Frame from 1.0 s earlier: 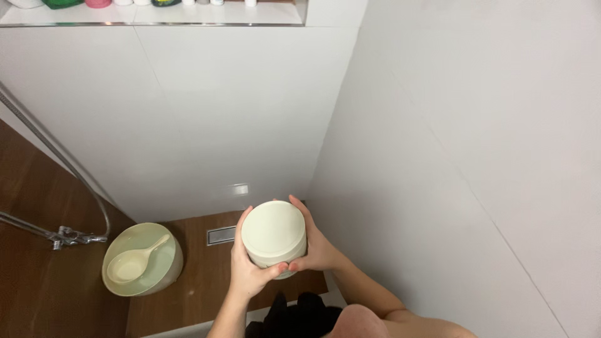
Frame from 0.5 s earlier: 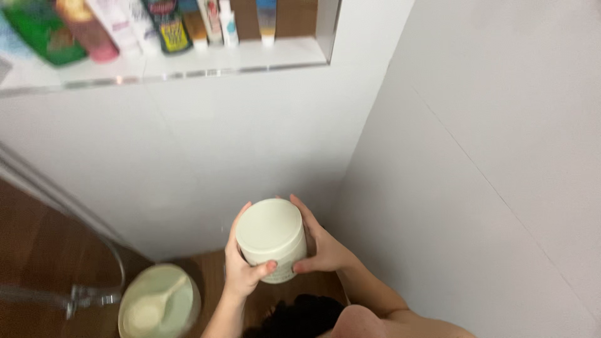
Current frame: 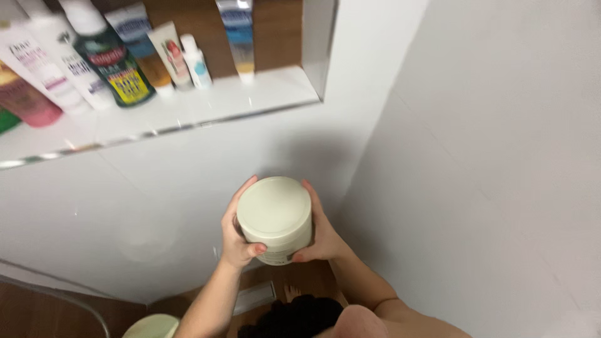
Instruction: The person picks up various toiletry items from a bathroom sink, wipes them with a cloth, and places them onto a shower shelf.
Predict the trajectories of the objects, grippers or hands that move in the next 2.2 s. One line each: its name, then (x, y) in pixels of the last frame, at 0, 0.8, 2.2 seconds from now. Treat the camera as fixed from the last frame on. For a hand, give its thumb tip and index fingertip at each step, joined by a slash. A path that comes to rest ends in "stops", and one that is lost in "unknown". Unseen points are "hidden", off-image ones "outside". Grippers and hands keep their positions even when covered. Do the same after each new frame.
pale green round jar: (275, 218) (283, 74) (292, 50)
left hand: (265, 246)/(254, 181) (266, 87)/(253, 58) (256, 64)/(244, 63)
right hand: (295, 260)/(305, 182) (266, 109)/(304, 72) (282, 82)/(284, 52)

